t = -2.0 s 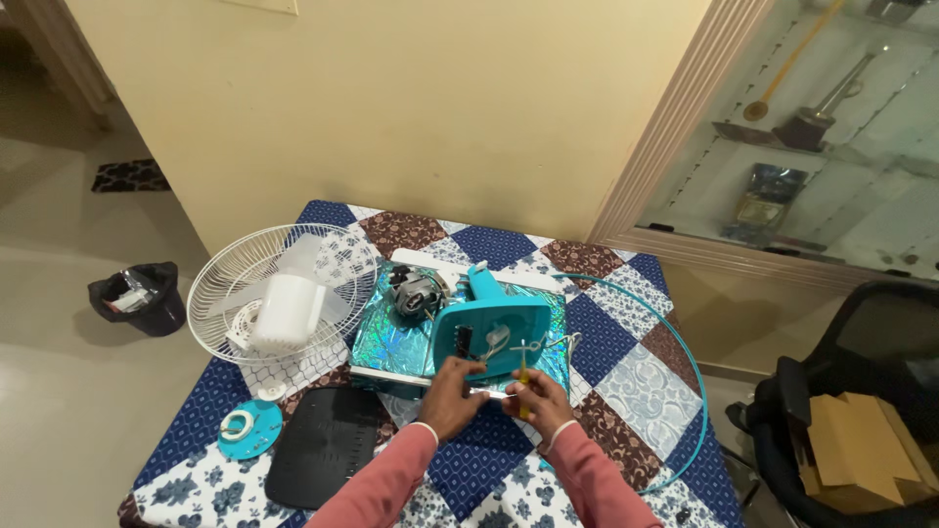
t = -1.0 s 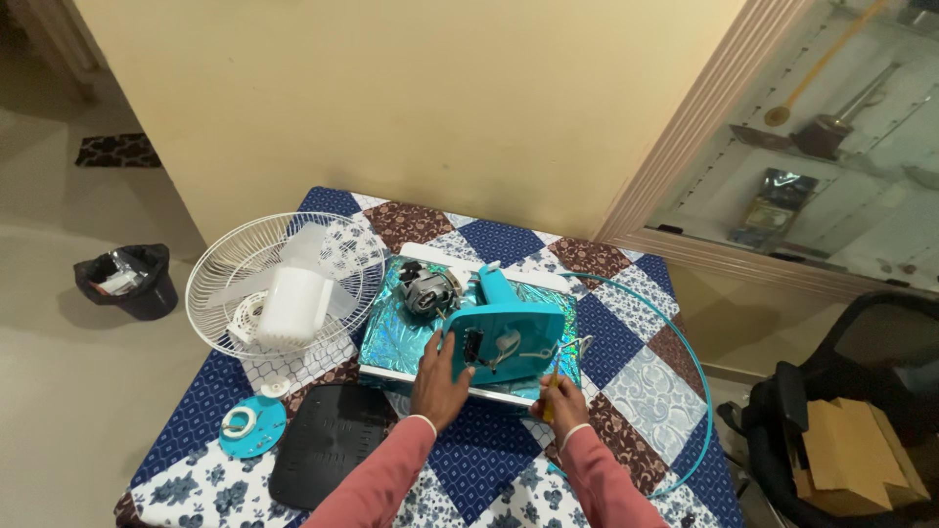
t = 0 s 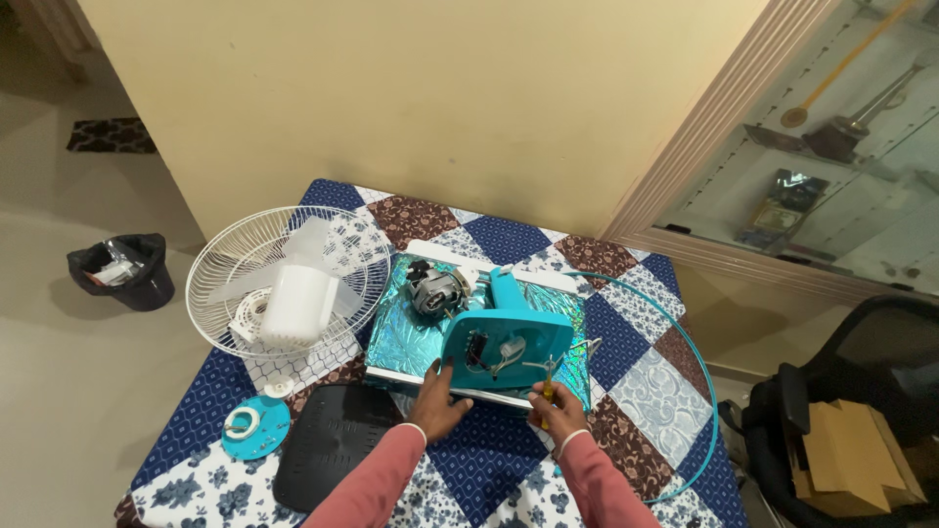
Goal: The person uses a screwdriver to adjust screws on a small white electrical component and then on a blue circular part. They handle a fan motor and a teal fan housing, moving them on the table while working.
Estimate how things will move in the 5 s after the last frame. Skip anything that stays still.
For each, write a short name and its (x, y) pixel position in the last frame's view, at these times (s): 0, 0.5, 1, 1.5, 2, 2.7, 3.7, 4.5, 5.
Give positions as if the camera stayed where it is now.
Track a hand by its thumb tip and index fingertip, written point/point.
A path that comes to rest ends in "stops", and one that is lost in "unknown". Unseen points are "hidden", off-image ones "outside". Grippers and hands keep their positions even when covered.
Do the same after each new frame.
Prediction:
yellow-handled screwdriver: (547, 390) (578, 391) (537, 373) (525, 370) (513, 368) (564, 410) (587, 358) stops
switch block with white buttons: (475, 349) (475, 349) (475, 349) (485, 345) (498, 354) (520, 394) (539, 349) stops
left hand: (469, 401)/(448, 352) (478, 397)/(455, 363) (457, 357)/(458, 344) (457, 363)/(461, 342) (457, 367)/(456, 345) (500, 410)/(506, 381) (520, 340)/(521, 339) (524, 334)/(523, 344) (518, 331)/(517, 342)
right hand: (533, 395)/(536, 389) (551, 385)/(560, 388) (504, 372)/(506, 362) (477, 355)/(494, 344) (491, 363)/(508, 350) (527, 405)/(539, 390) (562, 345)/(552, 346) (566, 338)/(553, 345) (554, 342)/(545, 362)

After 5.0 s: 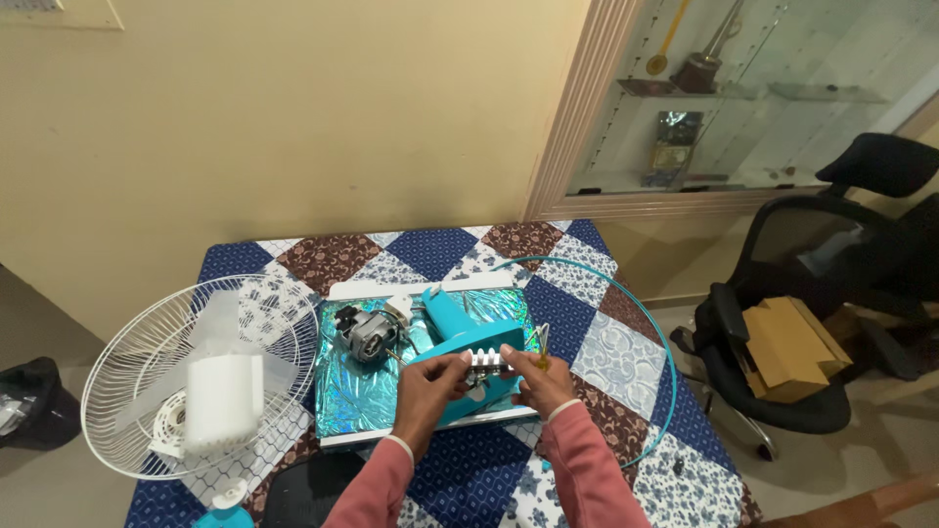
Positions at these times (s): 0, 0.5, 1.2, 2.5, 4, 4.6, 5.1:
left hand: (466, 355)/(470, 363) (479, 361)/(482, 373) (469, 362)/(472, 376) (478, 349)/(470, 372) (483, 352)/(474, 367) (478, 341)/(478, 363) (470, 341)/(472, 363)
right hand: (506, 349)/(503, 369) (513, 355)/(510, 364) (505, 351)/(499, 368) (510, 348)/(501, 355) (515, 341)/(499, 359) (520, 351)/(503, 346) (510, 361)/(501, 347)

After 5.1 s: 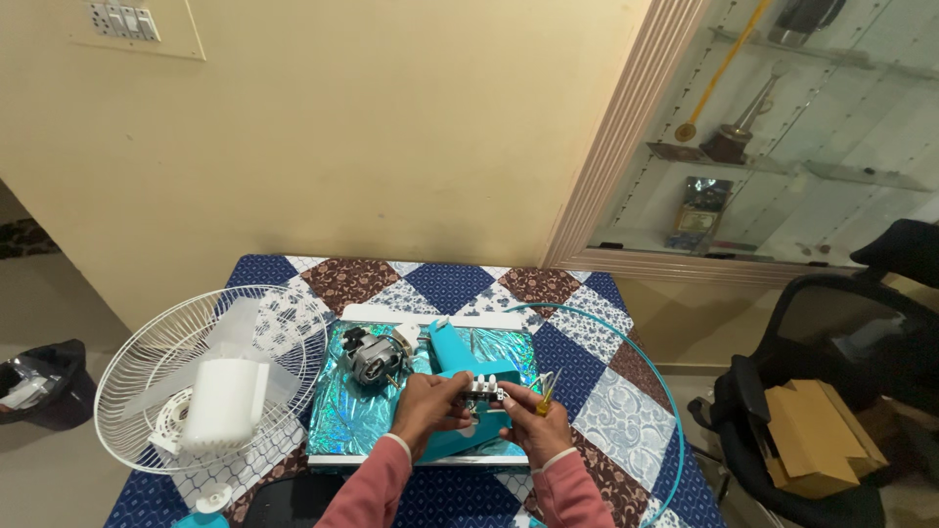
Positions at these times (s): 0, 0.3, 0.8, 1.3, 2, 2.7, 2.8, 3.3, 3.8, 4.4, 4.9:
yellow-handled screwdriver: (544, 403) (547, 401) (550, 400) (546, 398) (536, 390) (536, 381) (536, 379) (537, 382) (538, 377) (537, 381) (532, 384)
left hand: (467, 375)/(467, 397) (466, 372)/(468, 395) (463, 373)/(469, 391) (466, 381)/(468, 397) (469, 387)/(471, 393) (462, 381)/(467, 384) (461, 382)/(466, 385) (459, 380)/(465, 382) (459, 378)/(463, 384) (460, 379)/(464, 383) (472, 396)/(474, 390)
right hand: (507, 402)/(501, 387) (510, 398)/(502, 384) (514, 391)/(506, 383) (512, 393)/(505, 386) (496, 379)/(499, 390) (503, 376)/(501, 383) (502, 378)/(502, 386) (500, 378)/(501, 380) (506, 371)/(502, 379) stops

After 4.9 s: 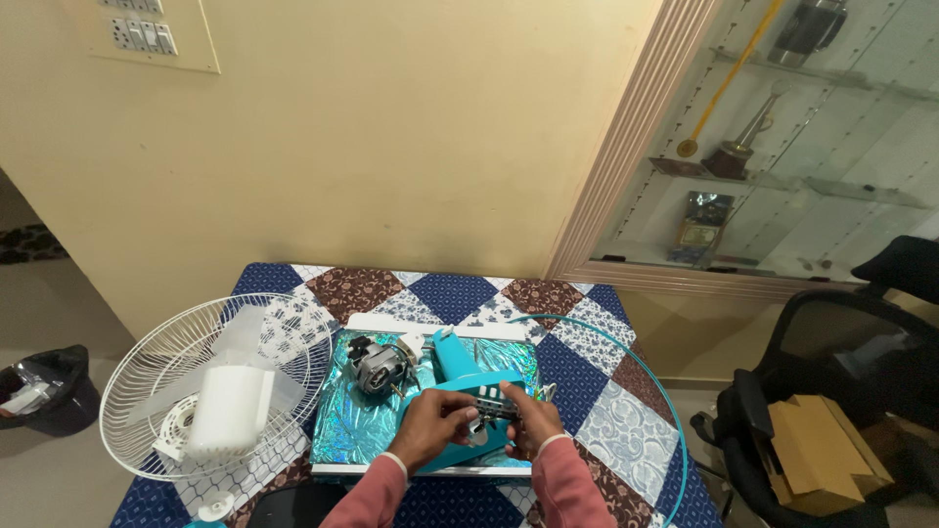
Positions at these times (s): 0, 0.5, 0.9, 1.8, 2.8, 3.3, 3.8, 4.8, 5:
yellow-handled screwdriver: (534, 399) (531, 418) (529, 419) (530, 431) (527, 431) (530, 431) (519, 430) (513, 434) (506, 432)
left hand: (474, 410)/(475, 404) (459, 405)/(463, 398) (470, 402)/(475, 420) (465, 395)/(471, 395) stops
right hand: (505, 384)/(507, 410) (491, 432)/(496, 380) (496, 424)/(494, 382) (521, 434)/(526, 416) (514, 425)/(518, 416) (517, 423)/(521, 418) (501, 419)/(504, 415) (500, 422)/(506, 416) (491, 419)/(495, 416)

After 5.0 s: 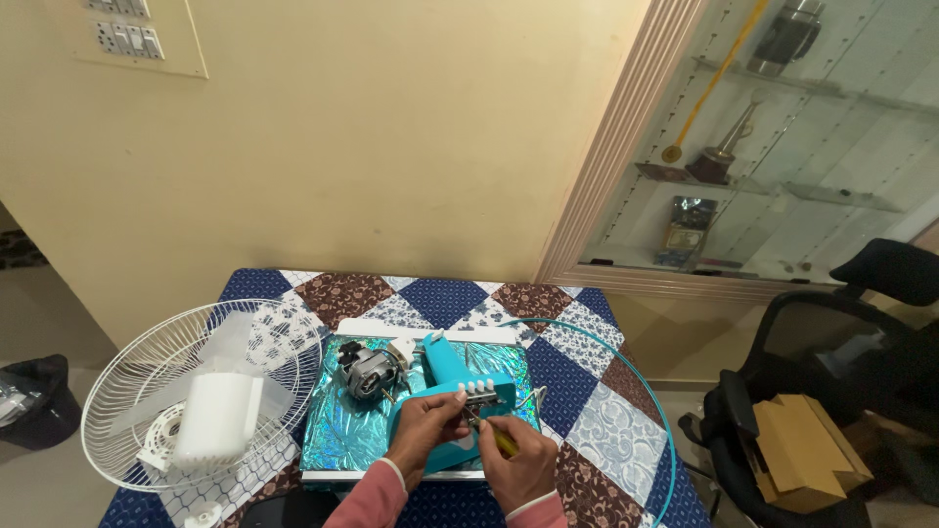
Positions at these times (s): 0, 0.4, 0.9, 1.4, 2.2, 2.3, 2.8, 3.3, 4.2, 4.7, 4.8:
yellow-handled screwdriver: (499, 436) (495, 439) (505, 440) (506, 459) (491, 452) (500, 453) (526, 429) (523, 431) (532, 424) stops
left hand: (461, 393)/(470, 407) (462, 392)/(470, 407) (452, 393)/(463, 403) (453, 392)/(463, 399) (443, 390)/(455, 403) (443, 391)/(455, 401) (450, 397)/(458, 401) (451, 396)/(457, 400) (459, 405)/(459, 400) (465, 411)/(464, 405) (466, 414)/(464, 409)
right hand: (484, 423)/(488, 420) (483, 427)/(489, 421) (502, 433)/(503, 421) (479, 461)/(483, 452) (470, 454)/(468, 437) (474, 439)/(475, 422) (491, 415)/(493, 411) (486, 416)/(486, 410) (490, 416)/(505, 410) stops

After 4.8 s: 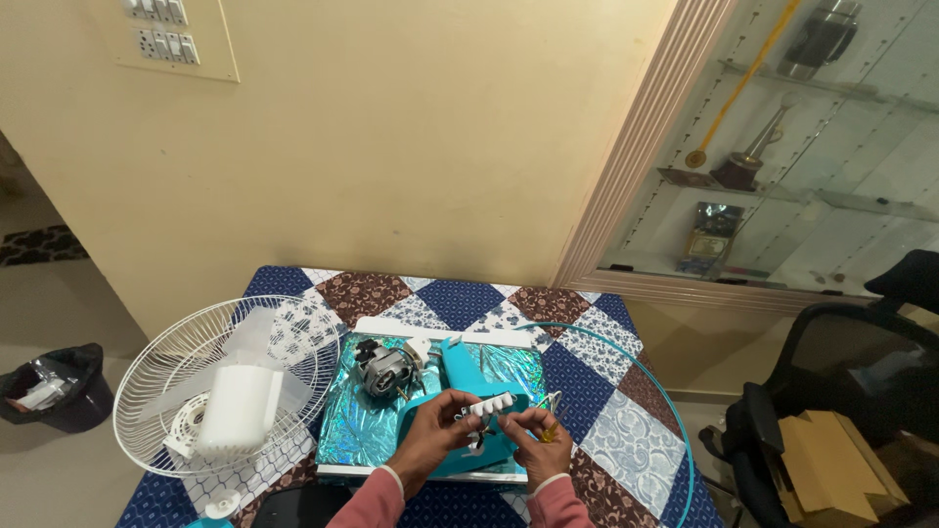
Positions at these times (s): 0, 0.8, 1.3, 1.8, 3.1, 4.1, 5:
left hand: (480, 416)/(478, 411) (476, 418)/(479, 413) (476, 416)/(478, 412) (468, 402)/(475, 407) (469, 410)/(477, 415) (465, 404)/(478, 417) (463, 397)/(477, 419)
right hand: (505, 420)/(521, 418) (504, 425)/(510, 421) (502, 431)/(511, 421) (502, 429)/(516, 421) (502, 429)/(519, 420) (498, 425)/(500, 407) (505, 426)/(508, 418)

